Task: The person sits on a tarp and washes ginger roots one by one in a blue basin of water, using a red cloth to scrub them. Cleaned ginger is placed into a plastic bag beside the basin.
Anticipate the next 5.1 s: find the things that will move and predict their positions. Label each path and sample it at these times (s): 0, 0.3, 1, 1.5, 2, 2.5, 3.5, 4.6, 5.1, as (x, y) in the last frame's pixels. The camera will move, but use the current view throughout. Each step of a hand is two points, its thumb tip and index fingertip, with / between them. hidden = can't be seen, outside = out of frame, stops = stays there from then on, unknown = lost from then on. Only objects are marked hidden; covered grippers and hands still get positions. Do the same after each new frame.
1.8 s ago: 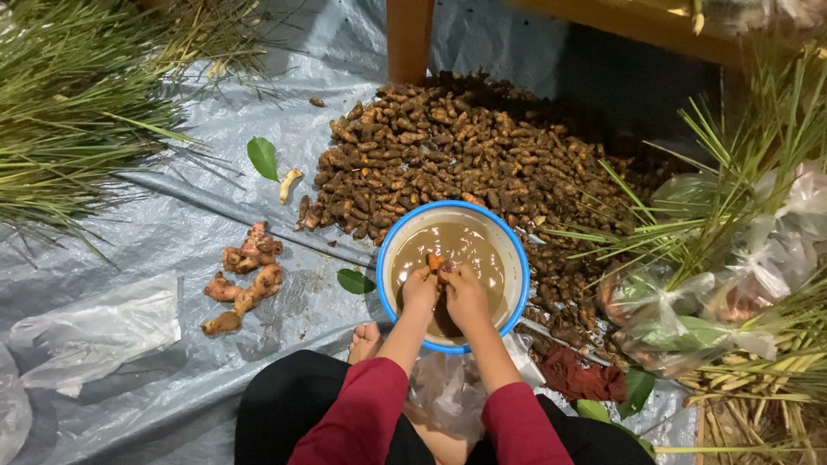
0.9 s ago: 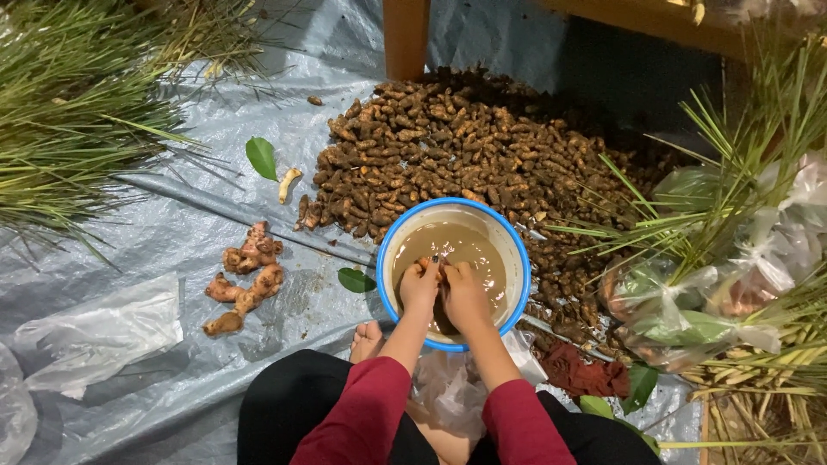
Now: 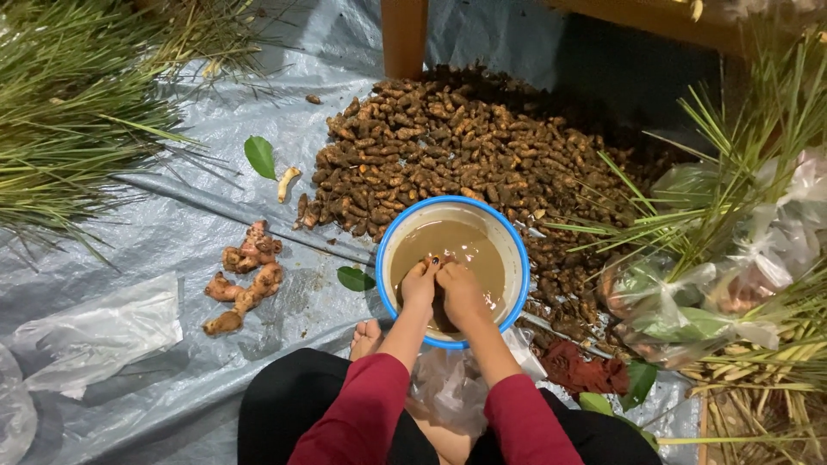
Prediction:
wet dark red cloth: (442, 269) (462, 277) (446, 278) (442, 279) (456, 263) (451, 270) (451, 276) stops
left hand: (435, 261)/(436, 265) (428, 261)/(430, 269) (434, 258)/(436, 254) (430, 250)/(433, 253) (426, 252)/(437, 249) (440, 253)/(441, 255) (437, 269)/(422, 275) (437, 273)/(438, 259) (440, 279)/(436, 262)
right hand: (446, 281)/(441, 284) (465, 273)/(463, 280) (445, 276)/(453, 275) (443, 280)/(445, 281) (464, 261)/(462, 258) (446, 269)/(455, 265) (444, 282)/(451, 273) (461, 284)/(459, 280) (454, 282)/(457, 277)

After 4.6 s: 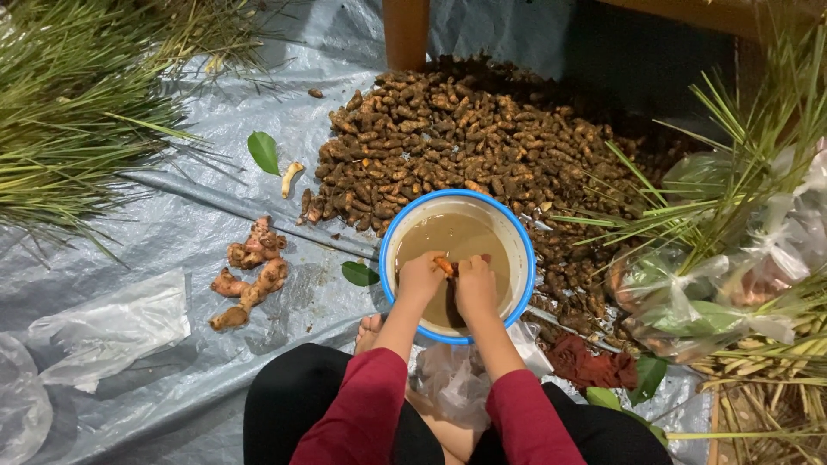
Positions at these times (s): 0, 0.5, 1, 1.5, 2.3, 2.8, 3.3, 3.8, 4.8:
right hand: (465, 279)/(464, 275) (459, 278)/(462, 272) (461, 276)/(460, 274) (454, 264)/(459, 268) (454, 269)/(466, 270) (477, 256)/(476, 261) (452, 271)/(451, 263) stops

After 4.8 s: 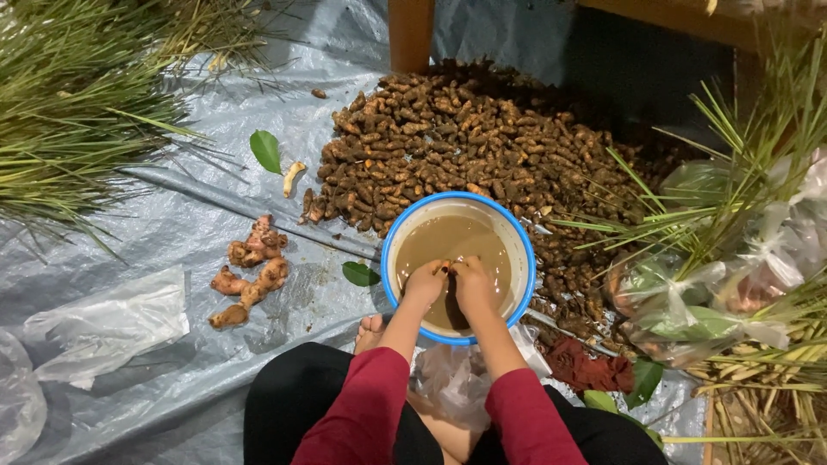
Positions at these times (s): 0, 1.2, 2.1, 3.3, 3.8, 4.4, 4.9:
right hand: (458, 272)/(452, 270) (473, 262)/(469, 260) (455, 270)/(456, 265) (454, 276)/(451, 271) (456, 271)/(458, 266) (458, 265)/(456, 266) (460, 266)/(466, 259)

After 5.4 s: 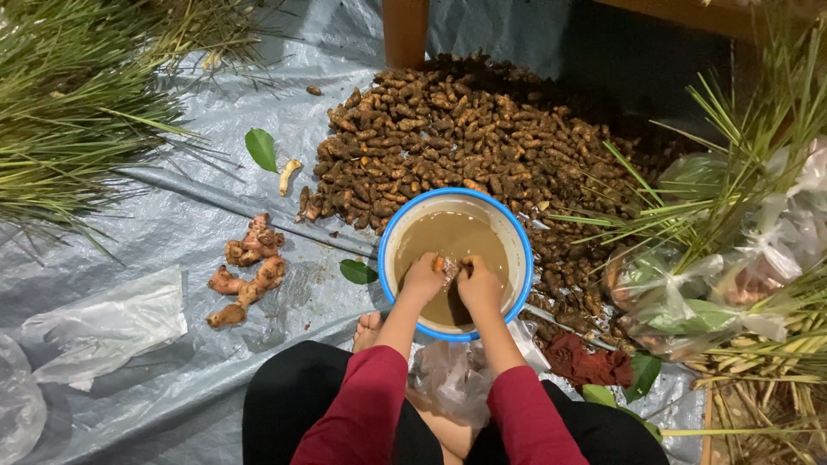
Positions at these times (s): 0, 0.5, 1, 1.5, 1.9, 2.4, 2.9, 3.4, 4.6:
left hand: (444, 267)/(442, 263) (458, 271)/(454, 256) (451, 269)/(455, 254) (449, 269)/(451, 254) (448, 268)/(453, 254) (452, 269)/(457, 254) (450, 270)/(453, 255) (451, 274)/(452, 261) (449, 270)/(447, 265)
right hand: (463, 270)/(465, 262) (461, 259)/(458, 249) (473, 255)/(470, 249) (482, 254)/(485, 245) (471, 256)/(476, 256) (479, 255)/(475, 251) (463, 262)/(464, 254) (460, 264)/(464, 260) (457, 261)/(462, 262)

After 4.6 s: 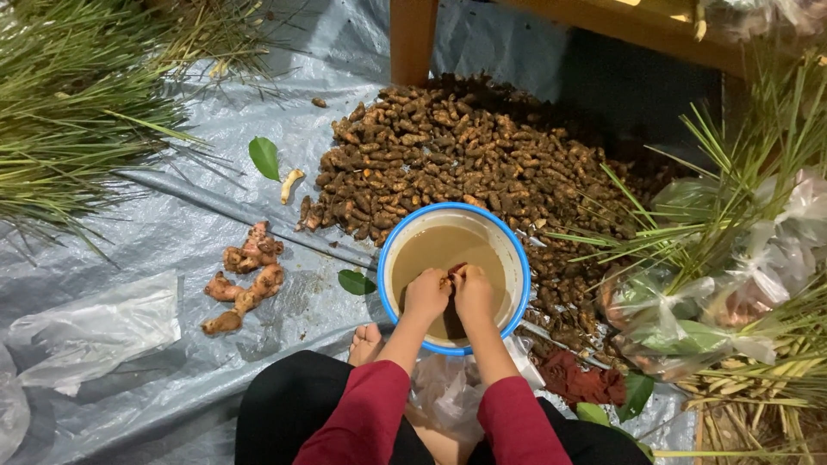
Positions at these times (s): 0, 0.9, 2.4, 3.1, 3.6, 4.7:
wet dark red cloth: (455, 278) (454, 278) (447, 268) (464, 266) (455, 252) (460, 274)
left hand: (448, 284)/(446, 279) (444, 284)/(446, 272) (435, 263)/(429, 263) (435, 267)/(430, 259) (438, 257)/(430, 260) (430, 254)/(434, 264)
right hand: (455, 275)/(460, 277) (453, 274)/(455, 269) (446, 281)/(451, 273) (463, 281)/(468, 267) (453, 274)/(453, 262) (456, 267)/(469, 269)

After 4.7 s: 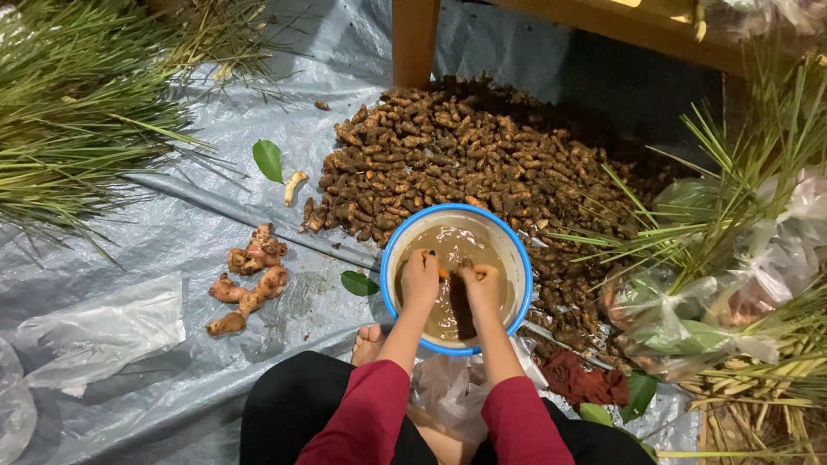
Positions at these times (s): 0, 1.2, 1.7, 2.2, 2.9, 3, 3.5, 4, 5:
small orange ginger root: (439, 271) (469, 390) (469, 390) (469, 390) (469, 390) (469, 390) (469, 390) (469, 390) hidden
wet dark red cloth: (463, 274) (468, 282) (469, 279) (457, 257) (463, 262) (465, 258) (454, 277) (464, 271) (470, 265)
left hand: (432, 255)/(436, 264) (478, 299)/(467, 278) (455, 268)/(454, 262) (436, 261)/(444, 261) (437, 247)/(446, 243) (439, 239)/(450, 232) (438, 270)/(444, 272) (446, 256)/(456, 246) (462, 261)/(471, 254)
right hand: (459, 268)/(471, 269) (481, 270)/(474, 267) (489, 280)/(486, 271) (487, 265)/(477, 265) (489, 255)/(486, 248) (494, 242)/(490, 235) (472, 282)/(470, 275) (478, 259)/(476, 250) (498, 235)/(464, 237)

